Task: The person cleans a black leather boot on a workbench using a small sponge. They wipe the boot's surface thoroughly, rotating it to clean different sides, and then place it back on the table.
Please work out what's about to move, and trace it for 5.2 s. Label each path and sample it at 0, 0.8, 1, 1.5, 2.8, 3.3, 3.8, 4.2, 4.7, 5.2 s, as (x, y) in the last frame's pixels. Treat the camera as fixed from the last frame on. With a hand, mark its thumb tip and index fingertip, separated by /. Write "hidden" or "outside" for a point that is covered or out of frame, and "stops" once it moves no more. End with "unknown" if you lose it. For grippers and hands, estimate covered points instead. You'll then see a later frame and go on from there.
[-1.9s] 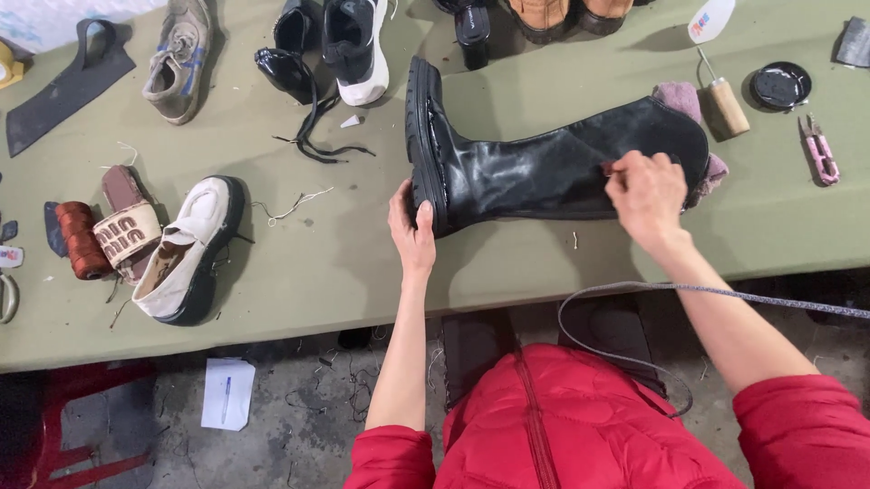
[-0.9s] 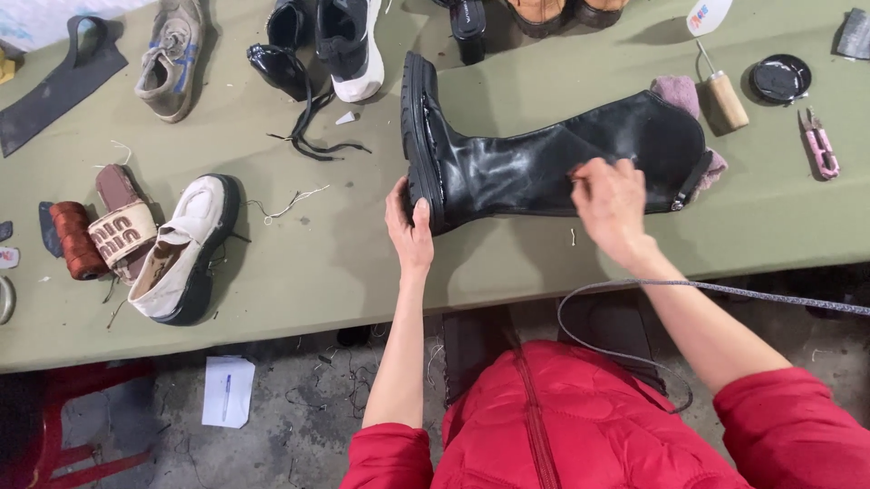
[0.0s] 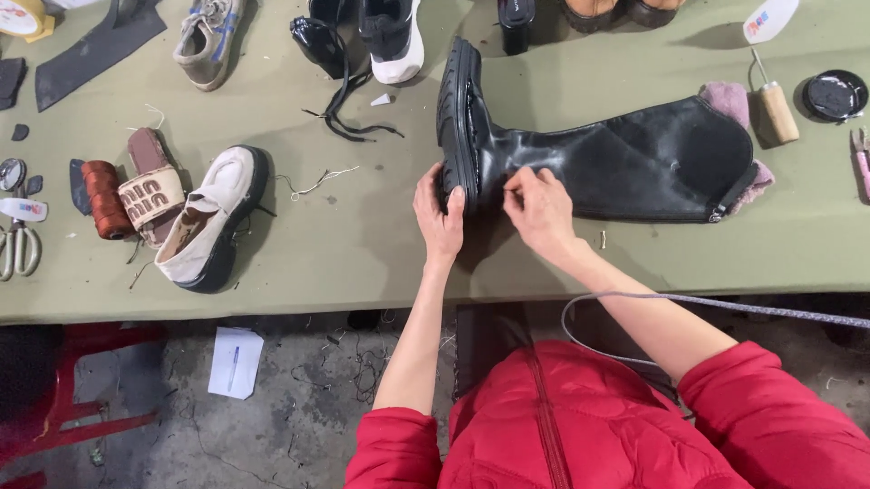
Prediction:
small orange-brown sponge: (508, 197) (489, 186) hidden hidden hidden (607, 76) stops
left hand: (461, 188)/(443, 165) (459, 189)/(441, 165) (459, 189)/(442, 164) (456, 188)/(440, 165) (450, 189)/(439, 167) (449, 191)/(436, 167) (455, 190)/(441, 166) (451, 188)/(439, 166) (449, 191)/(442, 165) (438, 88)/(432, 105)
right hand: (508, 195)/(511, 189) (492, 197)/(492, 188) (494, 179)/(494, 172) (482, 118)/(476, 108) (611, 62)/(605, 50) (718, 211)/(718, 180) (772, 469)/(798, 445) (684, 150)/(691, 120) (684, 181)/(688, 160) (682, 121)/(672, 91)

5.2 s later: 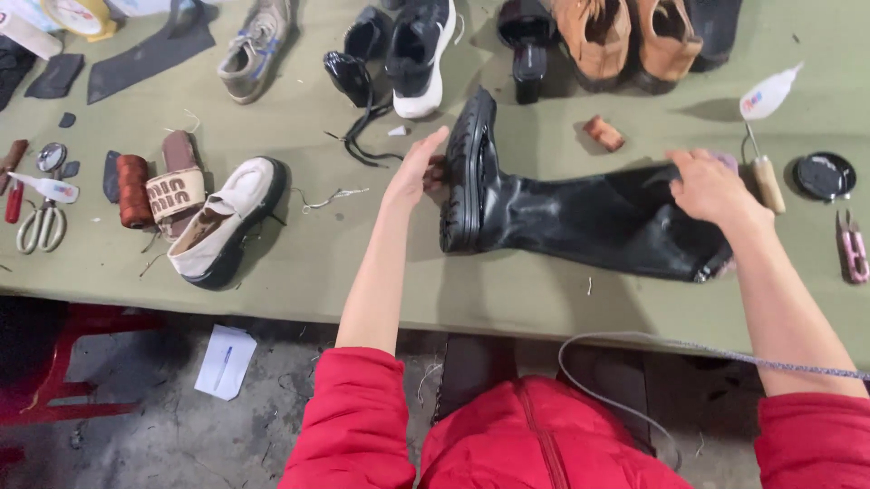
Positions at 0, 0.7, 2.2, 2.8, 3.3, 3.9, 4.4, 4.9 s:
tall black leather boot: (582, 215) (580, 212) (535, 75) (555, 162) stops
small orange-brown sponge: (604, 133) (599, 128) (693, 101) (693, 101) (693, 101) (693, 101) (688, 95) (718, 127)
purple cloth: (727, 166) (727, 166) (727, 166) (727, 166) (720, 198) (807, 256) (790, 259) (790, 259)
left hand: (445, 126)/(441, 140) (471, 135)/(443, 143) (447, 139)/(393, 44) (428, 188)/(403, 164) (431, 188)/(416, 177) stops
right hand: (675, 181)/(668, 152) (602, 142)/(614, 130) (706, 89)/(702, 78) (649, 204)/(640, 191) (689, 225)/(704, 207) (772, 249)/(787, 235) (691, 100)/(702, 95) (726, 139)/(726, 130)

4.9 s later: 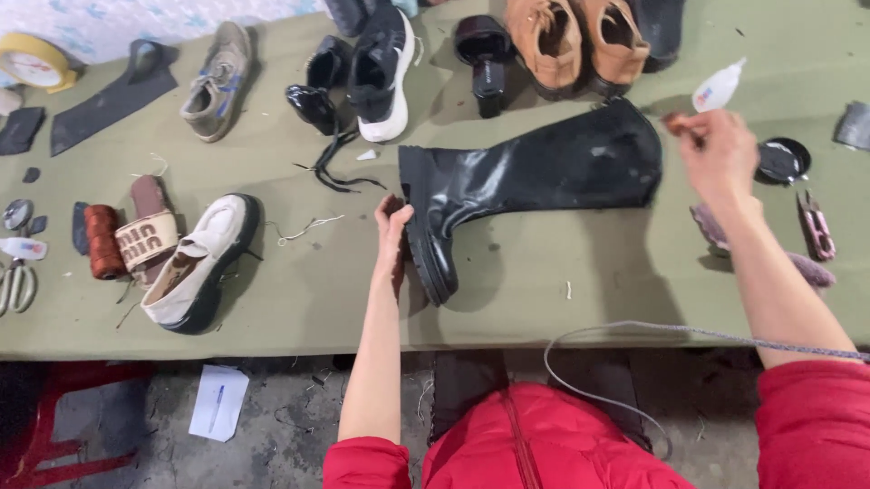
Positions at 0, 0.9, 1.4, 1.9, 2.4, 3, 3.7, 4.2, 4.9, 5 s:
small orange-brown sponge: (680, 125) (738, 143) (476, 202) (532, 187) (641, 178) (530, 167) (544, 148) (563, 136) (493, 153) (520, 146)
left hand: (407, 209)/(391, 196) (407, 211)/(391, 199) (410, 207)/(391, 198) (412, 209)/(392, 198) (408, 213)/(394, 200) (410, 208)/(392, 198) (412, 208)/(395, 198) (411, 207)/(394, 197) (419, 186)/(396, 187) (418, 184)/(396, 186)
right hand: (690, 135)/(688, 126) (739, 146)/(733, 141) (476, 209)/(475, 201) (539, 200)/(537, 193) (655, 190)/(653, 183) (535, 184)/(531, 178) (549, 157)/(544, 153) (559, 152)/(559, 155) (496, 168)/(494, 163) (529, 157)/(527, 155)

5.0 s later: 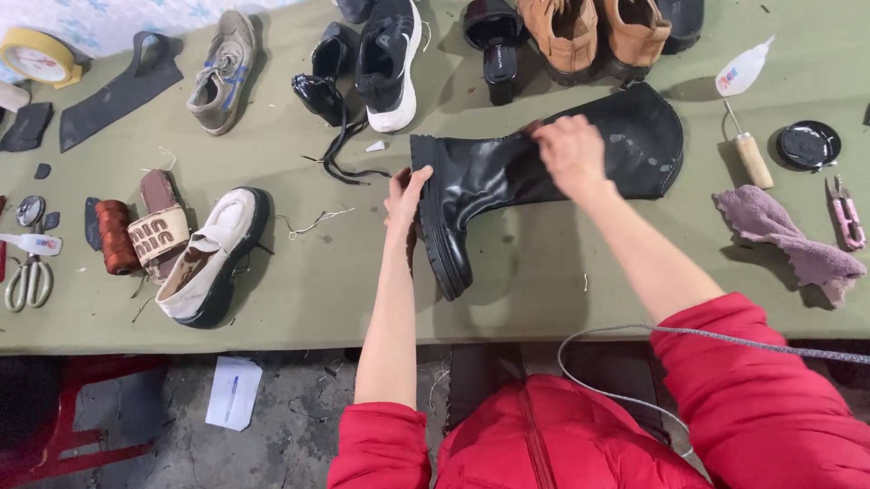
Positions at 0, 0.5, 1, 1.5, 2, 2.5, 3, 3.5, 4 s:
small orange-brown sponge: (534, 129) (540, 119) (590, 105) (574, 116) (603, 106) (511, 148) (632, 110) (491, 162) (547, 156)
right hand: (543, 141)/(541, 139) (541, 132)/(537, 126) (591, 124)/(587, 118) (577, 123)/(568, 116) (621, 106)/(629, 124) (513, 162)/(512, 158) (635, 128)/(633, 121) (487, 180)/(487, 175) (543, 174)/(541, 169)

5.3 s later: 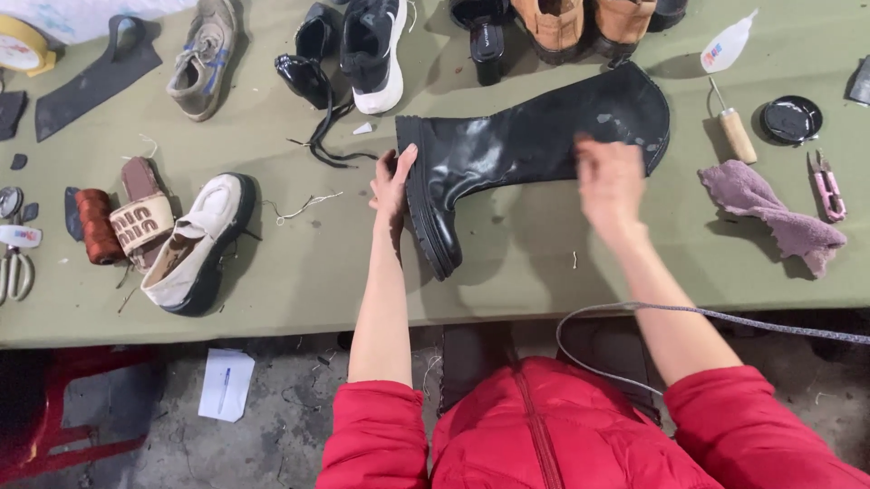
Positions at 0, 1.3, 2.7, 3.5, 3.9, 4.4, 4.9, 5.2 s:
small orange-brown sponge: (583, 140) (586, 91) (620, 69) (663, 101) (568, 127) (544, 139) (512, 132) (469, 159)
right hand: (586, 158)/(582, 153) (586, 106)/(583, 98) (631, 87)/(627, 77) (677, 113)/(664, 104) (573, 148)/(565, 142) (548, 162)/(539, 155) (520, 148)/(510, 131) (478, 175)/(469, 158)

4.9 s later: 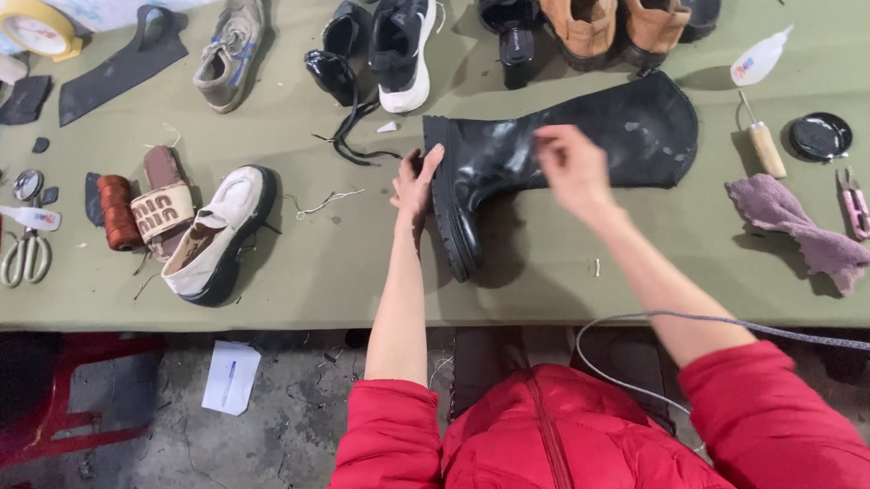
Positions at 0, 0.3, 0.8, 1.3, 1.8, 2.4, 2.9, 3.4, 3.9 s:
small orange-brown sponge: (541, 139) (495, 164) (511, 145) (491, 121) (517, 118) (509, 133) (477, 161) (500, 166) (661, 137)
right hand: (548, 155)/(539, 137) (503, 180)/(495, 162) (516, 159)/(510, 144) (506, 132)/(500, 118) (521, 130)/(516, 115) (518, 132)/(512, 123) (479, 164)/(470, 150) (505, 181)/(499, 166) (674, 148)/(664, 141)

